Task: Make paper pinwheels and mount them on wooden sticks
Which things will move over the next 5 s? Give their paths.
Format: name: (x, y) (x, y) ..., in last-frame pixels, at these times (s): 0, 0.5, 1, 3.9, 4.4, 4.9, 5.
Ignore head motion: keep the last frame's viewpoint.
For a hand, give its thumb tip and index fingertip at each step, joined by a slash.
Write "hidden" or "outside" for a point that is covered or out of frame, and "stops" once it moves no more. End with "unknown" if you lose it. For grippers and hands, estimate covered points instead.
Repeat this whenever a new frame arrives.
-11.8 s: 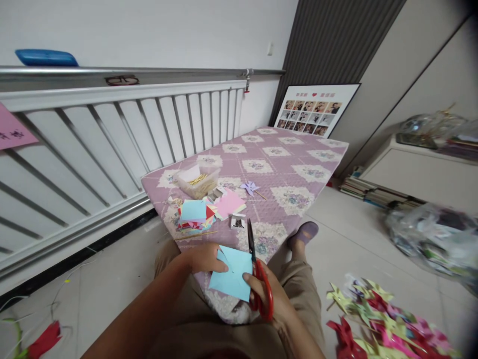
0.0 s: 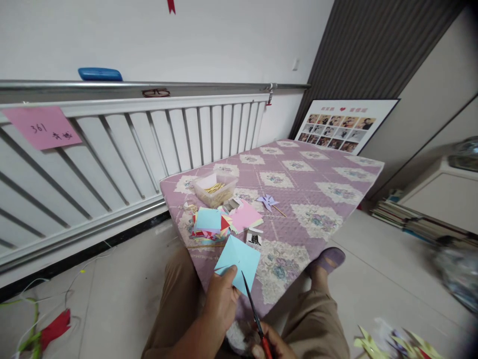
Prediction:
red-handled scissors: hidden hidden (292, 309) hidden hidden (254, 313) (252, 300)

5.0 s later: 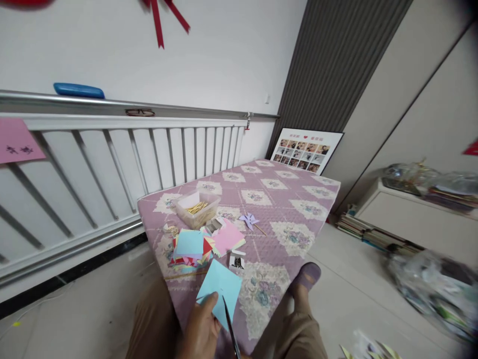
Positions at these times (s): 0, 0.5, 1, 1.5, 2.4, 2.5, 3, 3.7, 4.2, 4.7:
red-handled scissors: (234, 337) (268, 294) (257, 258) stops
left hand: (219, 291)/(217, 287) (220, 289)/(212, 291) (219, 290)/(214, 296) unknown
right hand: (274, 273)/(269, 267) (270, 300)/(267, 284) (260, 262)/(258, 251) (259, 277)/(259, 264) (228, 307)/(225, 301) (228, 307)/(225, 303) (225, 305)/(225, 300) (224, 294)/(224, 305) stops

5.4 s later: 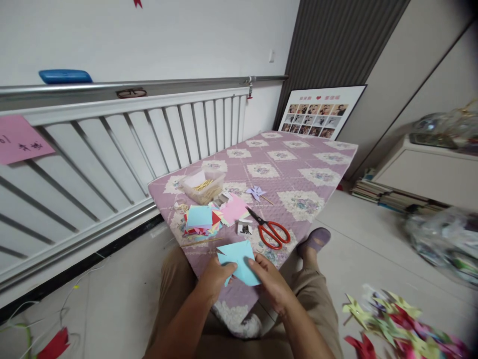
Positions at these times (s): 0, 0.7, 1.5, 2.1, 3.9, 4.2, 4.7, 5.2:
light blue paper square with diagonal cuts: (240, 262) (244, 266) (246, 258) stops
left hand: (236, 264)/(234, 263) (235, 267)/(234, 262) (245, 262)/(245, 258) (248, 255)/(248, 254) (246, 259)/(246, 258) (248, 259)/(248, 261) (248, 261)/(248, 263) (246, 261)/(248, 267)
right hand: (248, 257)/(243, 255) (241, 268)/(238, 265) (246, 259)/(244, 260) (251, 256)/(248, 251) (252, 264)/(253, 276) (253, 264)/(254, 276) (255, 264)/(256, 276) (252, 266)/(254, 280)

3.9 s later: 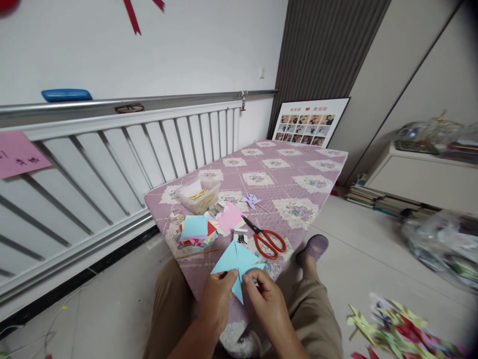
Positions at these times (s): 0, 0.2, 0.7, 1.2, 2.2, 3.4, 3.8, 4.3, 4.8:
light blue paper square with diagonal cuts: (238, 264) (239, 265) (241, 266) (239, 267) (246, 284) (246, 270) (245, 269) (239, 266) (231, 261)
left hand: (239, 269)/(240, 269) (241, 270)/(241, 271) (242, 272)/(242, 273) (240, 272)/(242, 278) (234, 286)/(226, 289) (241, 272)/(239, 270) (242, 271)/(241, 270) (237, 264)/(233, 268) unknown
right hand: (245, 275)/(247, 287) (246, 275)/(248, 287) (248, 274)/(249, 287) (245, 277)/(247, 291) (241, 285)/(238, 283) (243, 272)/(241, 274) (243, 270)/(241, 271) (246, 270)/(242, 267) (241, 293)/(236, 276)

